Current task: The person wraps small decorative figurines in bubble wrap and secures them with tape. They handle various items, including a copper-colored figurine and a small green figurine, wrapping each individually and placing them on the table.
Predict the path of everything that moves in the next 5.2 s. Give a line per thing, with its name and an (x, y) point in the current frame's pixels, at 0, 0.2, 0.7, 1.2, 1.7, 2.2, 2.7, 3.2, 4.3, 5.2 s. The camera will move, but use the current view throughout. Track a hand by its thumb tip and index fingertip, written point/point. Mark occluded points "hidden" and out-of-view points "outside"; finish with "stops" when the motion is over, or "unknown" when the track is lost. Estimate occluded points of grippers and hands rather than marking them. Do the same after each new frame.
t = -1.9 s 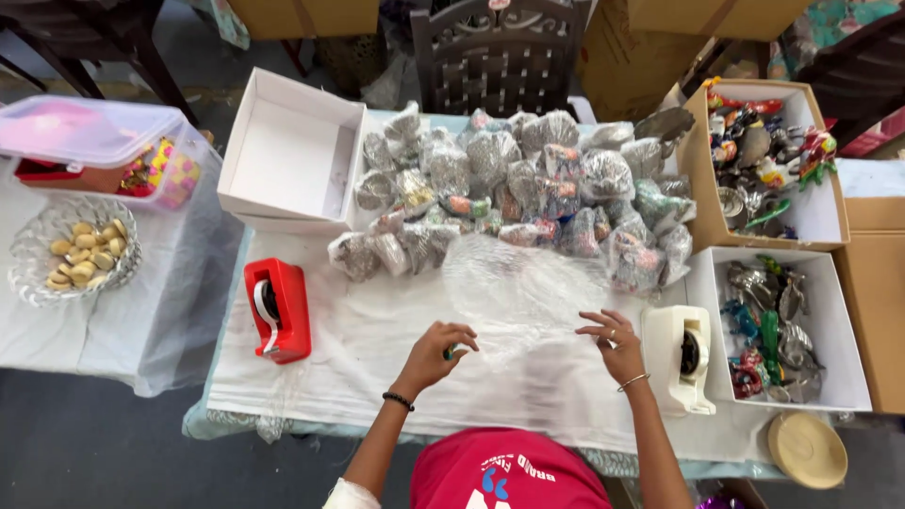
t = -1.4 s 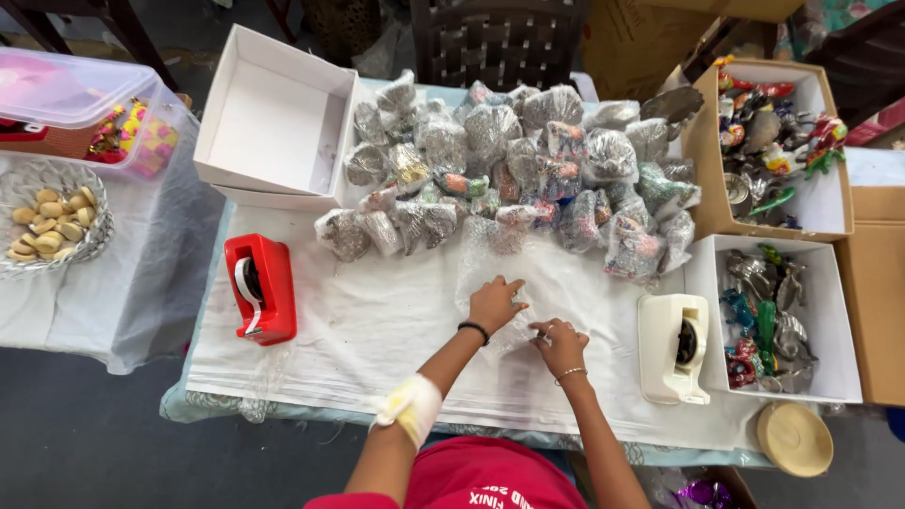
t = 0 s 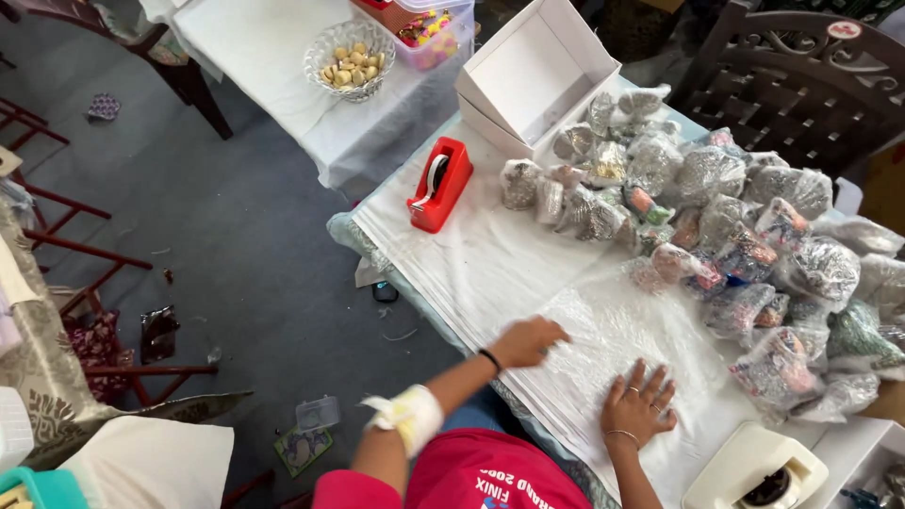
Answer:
clear bubble wrap sheet: (611, 346) (602, 343) (605, 345) (626, 338) (615, 336) (621, 335) (598, 339) (598, 339) (592, 349) (586, 362)
small teal painted figurine: hidden hidden (540, 283) (562, 300) (560, 289) (578, 342) (475, 311) (503, 366) (518, 341) (591, 370)
left hand: (544, 351)/(570, 341) (582, 355)/(599, 335) (558, 285)/(544, 292) (601, 294)/(596, 295) (592, 282)/(589, 282) (607, 340)/(622, 329) (491, 293)/(508, 293) (522, 355)/(538, 346) (538, 319)/(553, 320) (609, 360)/(596, 356)
right hand: (621, 378)/(644, 358) (619, 374)/(643, 353) (615, 385)/(635, 362) (618, 387)/(638, 365) (623, 387)/(642, 364) (620, 385)/(638, 363) (617, 381)/(642, 363) (606, 378)/(629, 355) (584, 316)/(597, 292) (617, 398)/(647, 384)

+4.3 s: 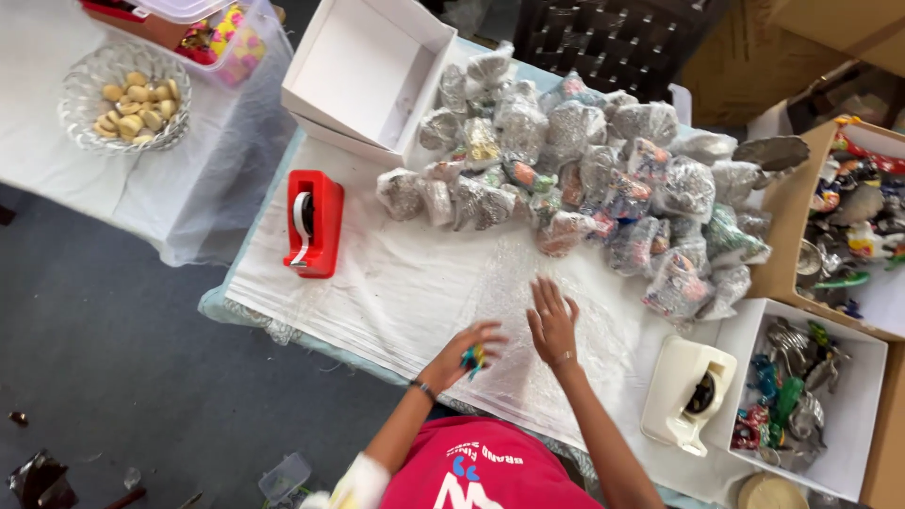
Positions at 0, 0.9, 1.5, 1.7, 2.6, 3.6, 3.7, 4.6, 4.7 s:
clear bubble wrap sheet: (544, 339) (542, 351) (542, 351) (542, 351) (506, 336) (516, 351) (522, 342) stops
small teal painted figurine: (474, 359) (546, 351) (552, 350) (548, 344) hidden (544, 355) (544, 355) (555, 360) (560, 365)
left hand: (487, 332)/(500, 324) (559, 337)/(546, 335) (544, 342)/(533, 329) (549, 355)/(537, 334) (511, 364)/(493, 343) (495, 386)/(473, 386) (516, 385)/(501, 380) (555, 379)/(547, 353) (563, 381)/(555, 358)
right hand: (527, 310)/(532, 281) (579, 373)/(600, 351) (589, 376)/(616, 355) (613, 373)/(662, 370) (514, 334)/(528, 313) (548, 303)/(557, 284) (554, 305)/(562, 277) (565, 362)/(554, 351) (569, 365)/(560, 357)

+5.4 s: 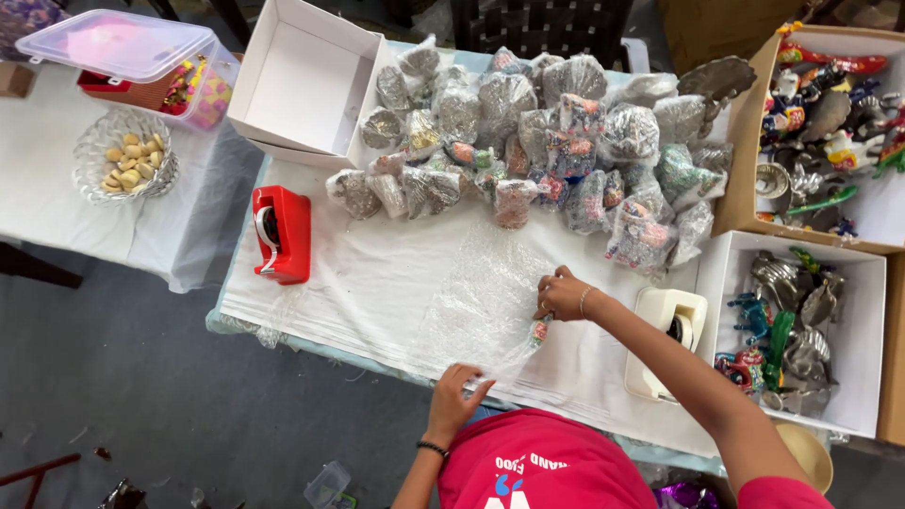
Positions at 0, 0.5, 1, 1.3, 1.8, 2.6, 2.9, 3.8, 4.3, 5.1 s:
clear bubble wrap sheet: (491, 311) (487, 317) (493, 316) (497, 325) (492, 305) (496, 297) (494, 297) (504, 302) (501, 281) (494, 278)
small teal painted figurine: (539, 329) (527, 321) (528, 325) (529, 341) (523, 343) (514, 335) (513, 332) (513, 331) (508, 299) (504, 290)
left hand: (492, 380)/(480, 374) (524, 367)/(518, 364) (487, 324)/(480, 298) (492, 309)/(502, 283) (530, 307)/(550, 290) (466, 341)/(466, 312) (462, 330)/(457, 327) (464, 349)/(476, 328) (454, 309)/(445, 302) (450, 309)/(460, 294)
right hand: (551, 318)/(535, 321) (546, 317)/(534, 310) (541, 309)/(529, 301) (549, 346)/(542, 331) (532, 358)/(538, 344) (529, 351)/(540, 332) (547, 335)/(550, 319) (564, 338)/(554, 326) (560, 278)/(564, 274) (558, 293)/(547, 283)

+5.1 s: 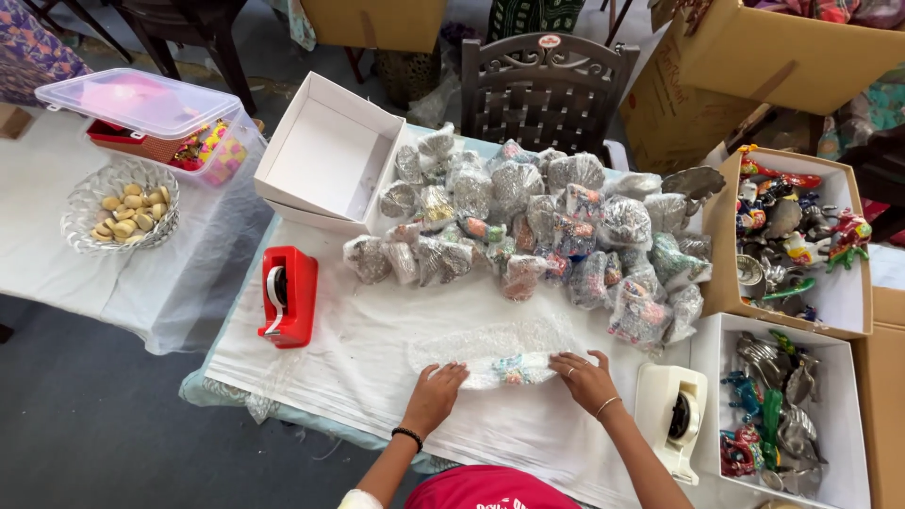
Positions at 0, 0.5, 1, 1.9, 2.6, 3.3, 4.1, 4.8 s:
clear bubble wrap sheet: (503, 356) (499, 348) (499, 344) (509, 373) (479, 376) (493, 364) (546, 426) (563, 431)
small teal painted figurine: (509, 369) (503, 348) (503, 343) (508, 372) (502, 374) hidden hidden hidden
left hand: (454, 387)/(466, 371) (437, 350)/(433, 338) (459, 362)/(456, 330) (451, 376)/(452, 335) (506, 420)/(523, 386) (507, 399)/(505, 402) (538, 418)/(540, 406) (539, 410)/(546, 379)
right hand: (562, 374)/(550, 363) (552, 332)/(553, 323) (551, 366)/(552, 335) (568, 372)/(567, 370) (519, 376)/(530, 361) (504, 392)/(508, 383) (541, 422)/(528, 399) (551, 431)/(540, 411)

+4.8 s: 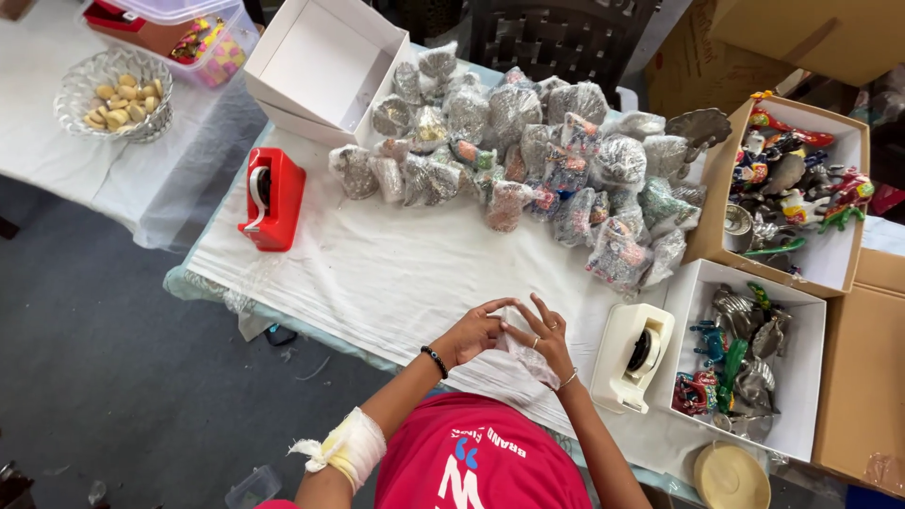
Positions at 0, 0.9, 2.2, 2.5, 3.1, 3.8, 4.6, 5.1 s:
clear bubble wrap sheet: (523, 348) (524, 324) (508, 344) (515, 364) (509, 348) stops
small teal painted figurine: hidden (520, 327) hidden hidden hidden (503, 354) (503, 354) hidden
left hand: (504, 328)/(516, 302) (517, 340)/(526, 330) (499, 365)/(492, 309) (482, 349)/(509, 341) (505, 324)/(508, 314) (492, 308)/(505, 307) (506, 311)/(505, 304) (505, 334)/(514, 324)
right hand: (511, 346)/(502, 325) (538, 301)/(525, 298) (514, 336)/(516, 327) (521, 349)/(518, 338) (511, 318)/(511, 318) (528, 318)/(512, 308) (531, 399)/(510, 365) (505, 353)/(516, 353)

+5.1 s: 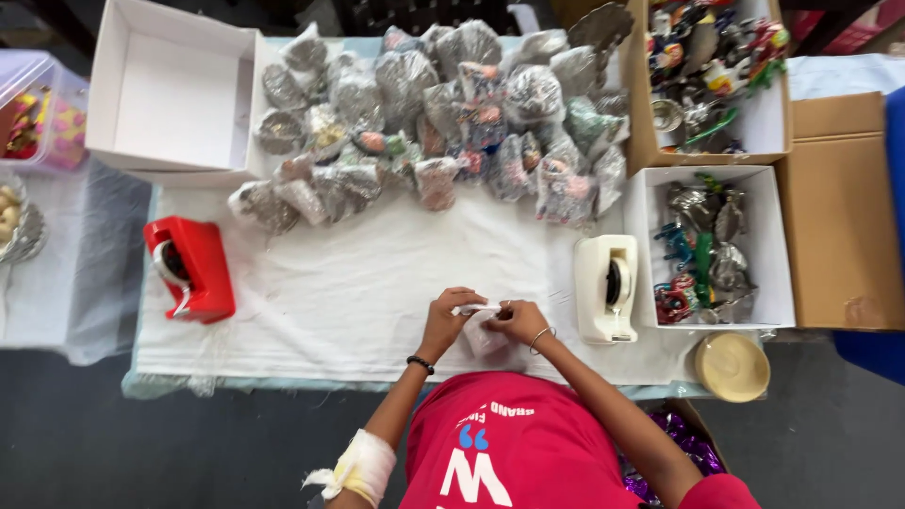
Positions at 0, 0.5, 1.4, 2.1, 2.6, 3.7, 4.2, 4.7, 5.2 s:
clear bubble wrap sheet: (485, 328) (492, 333) (487, 331) (489, 325) (479, 310) (458, 234) (456, 235) (459, 240) (453, 243)
strip of clear tape: hidden hidden hidden hidden hidden (630, 322) (577, 298) (521, 271) (461, 243)
left hand: (477, 311)/(482, 299) (481, 339)/(490, 334) (471, 332)/(482, 325) (477, 348)/(493, 337) (475, 339)/(487, 321) (455, 238)/(454, 223) (454, 242)/(457, 222) (457, 250)/(460, 234) (452, 259)/(463, 256)
right hand: (484, 326)/(496, 320) (497, 319)/(498, 319) (509, 329)/(511, 326) (513, 350)/(506, 336) (492, 297)/(495, 291) (649, 334)/(639, 332) unknown

